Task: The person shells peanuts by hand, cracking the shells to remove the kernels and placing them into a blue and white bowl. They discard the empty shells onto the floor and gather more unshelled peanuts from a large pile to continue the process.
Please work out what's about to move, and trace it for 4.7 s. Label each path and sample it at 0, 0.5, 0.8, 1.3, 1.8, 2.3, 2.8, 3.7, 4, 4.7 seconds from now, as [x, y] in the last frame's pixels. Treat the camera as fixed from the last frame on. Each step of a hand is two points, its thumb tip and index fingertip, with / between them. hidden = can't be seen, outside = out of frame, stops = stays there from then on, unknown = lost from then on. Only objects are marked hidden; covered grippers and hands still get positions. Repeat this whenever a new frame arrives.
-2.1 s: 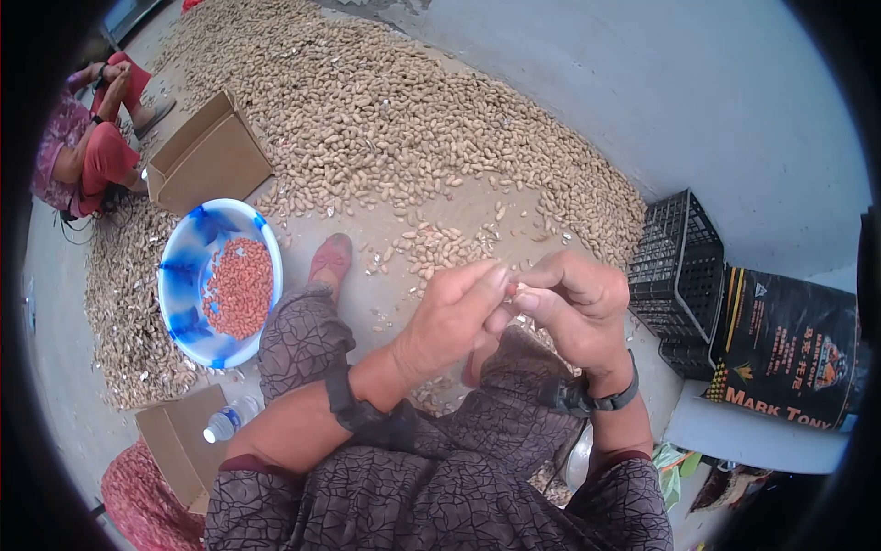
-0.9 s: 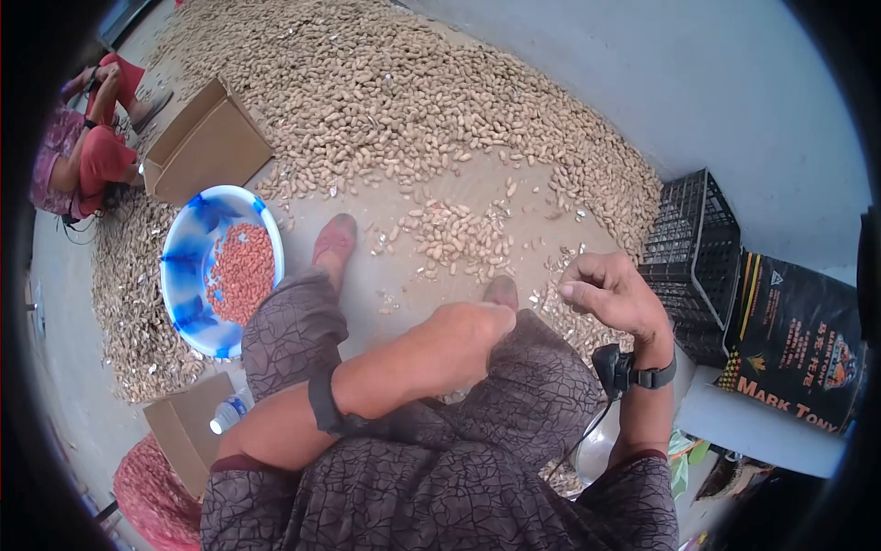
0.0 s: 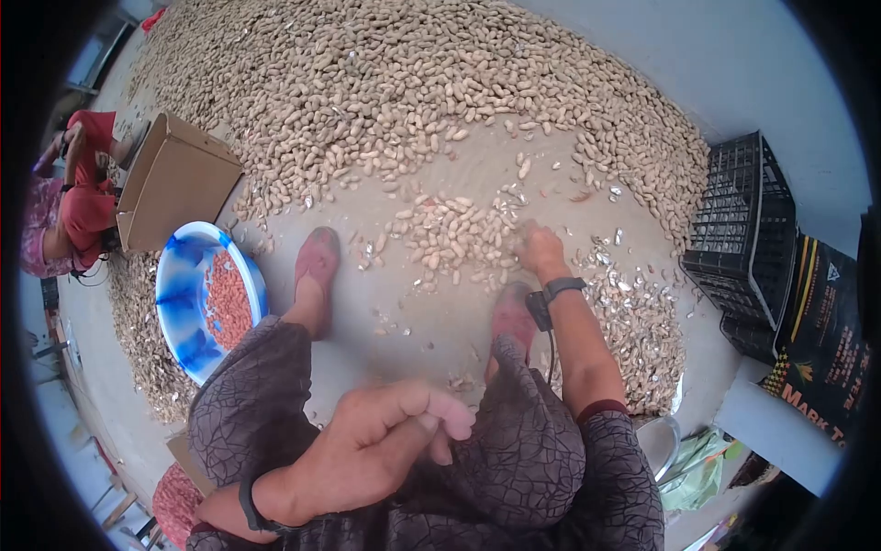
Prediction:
handful of unshelled peanuts: hidden [509, 255] [526, 264] [551, 325] hidden hidden hidden hidden hidden hidden
peanut pod: hidden hidden hidden hidden [362, 503] [336, 519] [353, 536] [287, 459] [289, 464] [271, 420]
left hand: [439, 419]/[467, 431] [444, 420]/[471, 430] [435, 418]/[465, 420] [398, 391]/[444, 369] [329, 505]/[393, 483] [358, 548]/[379, 509] outside/[413, 544] [272, 484]/[318, 434] [277, 480]/[322, 447] [234, 374]/[292, 383]
right hand: [514, 248]/[527, 230] [510, 261]/[516, 243] [524, 252]/[519, 246] [550, 287]/[531, 287] [374, 526]/[325, 474] outside/[298, 438] [320, 545]/[301, 463] [314, 511]/[325, 455] [297, 486]/[314, 472] [276, 458]/[282, 457]

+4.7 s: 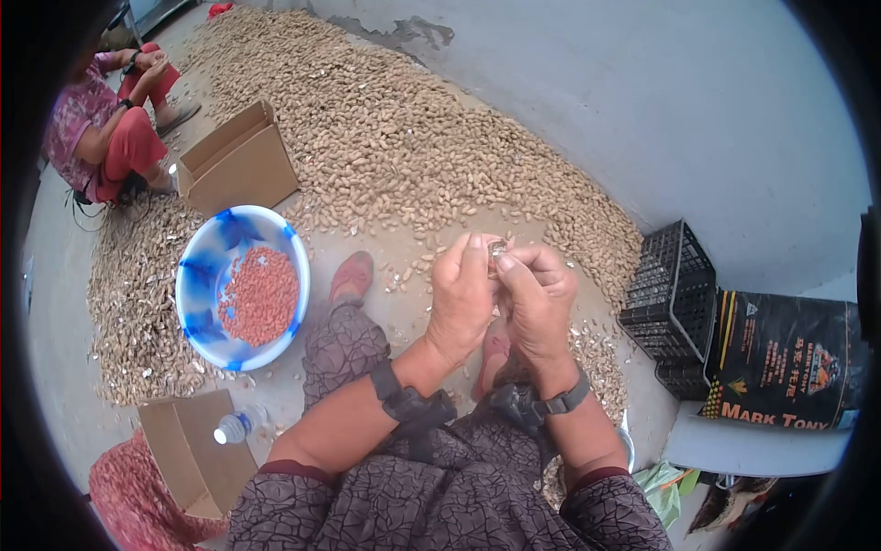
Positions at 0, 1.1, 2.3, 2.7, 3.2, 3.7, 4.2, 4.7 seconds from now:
peanut pod: hidden hidden [530, 290] [547, 290] [549, 287] [550, 285] [552, 284] [548, 278]
left hand: [472, 235]/[500, 242] [492, 251]/[509, 264] [524, 283]/[530, 288] [541, 298]/[555, 290] [545, 305]/[558, 287] [538, 297]/[558, 279] [546, 302]/[559, 282] [534, 282]/[554, 269]
right hand: [507, 256]/[503, 262] [544, 255]/[507, 297] [538, 295]/[539, 266] [540, 296]/[524, 268] [540, 290]/[519, 270] [548, 291]/[517, 266] [541, 284]/[518, 262] [539, 283]/[511, 256]

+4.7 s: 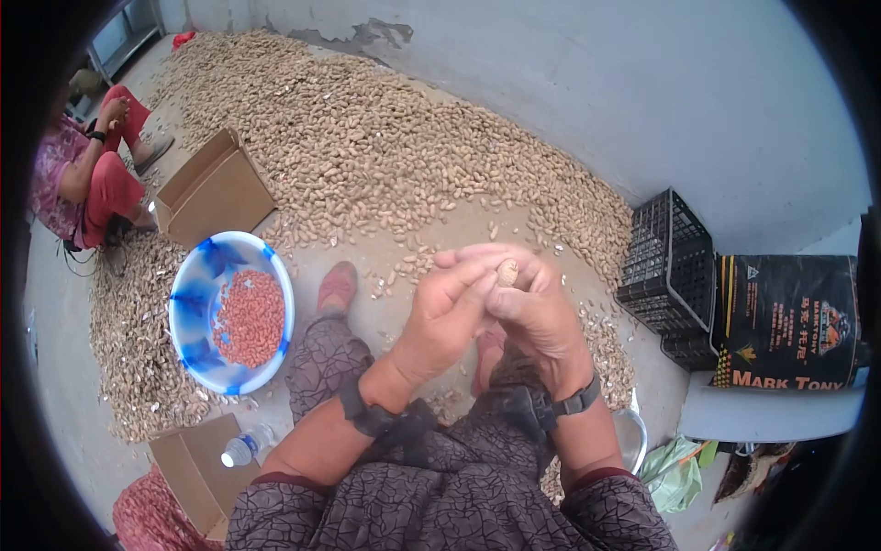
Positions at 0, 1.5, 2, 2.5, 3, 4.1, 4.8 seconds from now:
peanut pod: [507, 273] [477, 246] [479, 253] [499, 248] [494, 267] hidden hidden
peanut pod: hidden hidden hidden hidden hidden [480, 254] [498, 263]
left hand: [492, 279]/[516, 261] [466, 246]/[486, 242] [460, 234]/[489, 235] [493, 249]/[498, 263] [477, 243]/[493, 267] [457, 236]/[488, 238] [456, 244]/[481, 261]
right hand: [493, 281]/[464, 254] [489, 246]/[480, 252] [501, 246]/[492, 255] [512, 243]/[504, 256] [512, 255]/[508, 264] [529, 248]/[511, 251] [507, 270]/[508, 263]

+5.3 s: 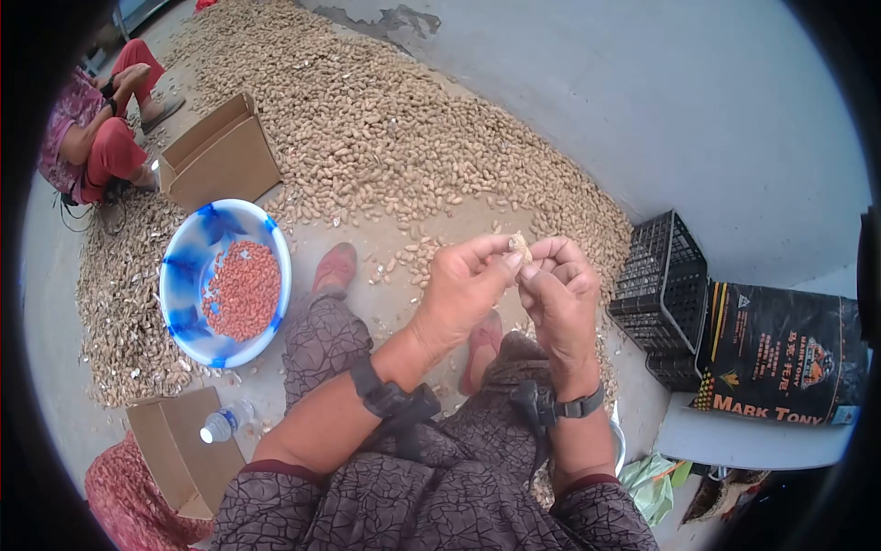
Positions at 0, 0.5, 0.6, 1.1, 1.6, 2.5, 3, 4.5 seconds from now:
peanut pod: [520, 249] [529, 258] [525, 264] [533, 273] [532, 267] [518, 248] stops
left hand: [515, 254]/[522, 251] [515, 258]/[528, 265] [515, 259]/[530, 268] [527, 270]/[545, 275] [515, 260]/[536, 281] [489, 242]/[514, 250] [512, 248]/[513, 256] [521, 258]/[521, 256]
right hand: [529, 265]/[529, 255] [534, 262]/[526, 242] [535, 267]/[527, 246] [523, 288]/[502, 256] [523, 273]/[504, 249] [530, 248]/[518, 256] [524, 259]/[513, 260] [540, 250]/[533, 248]

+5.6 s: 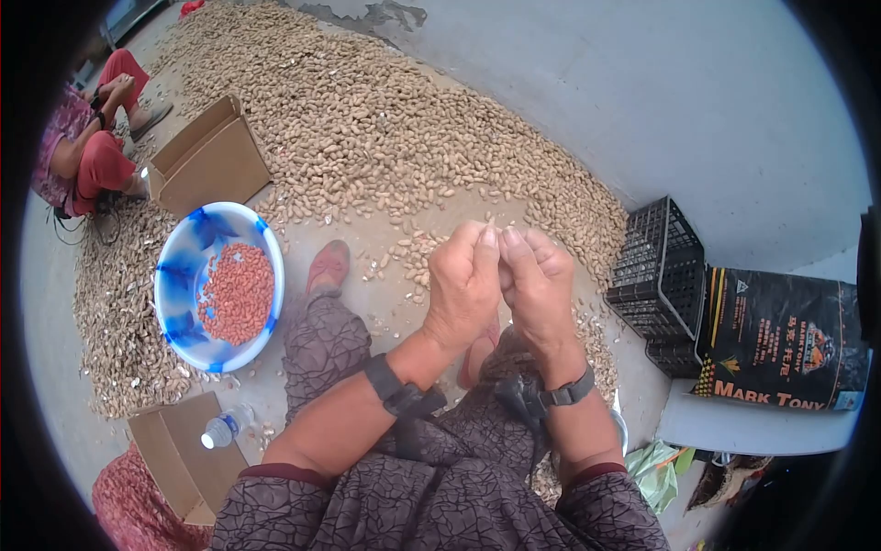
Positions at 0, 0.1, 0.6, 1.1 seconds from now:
left hand: [492, 233]/[499, 245] [485, 231]/[497, 244] [468, 219]/[491, 231] [499, 237]/[500, 243]

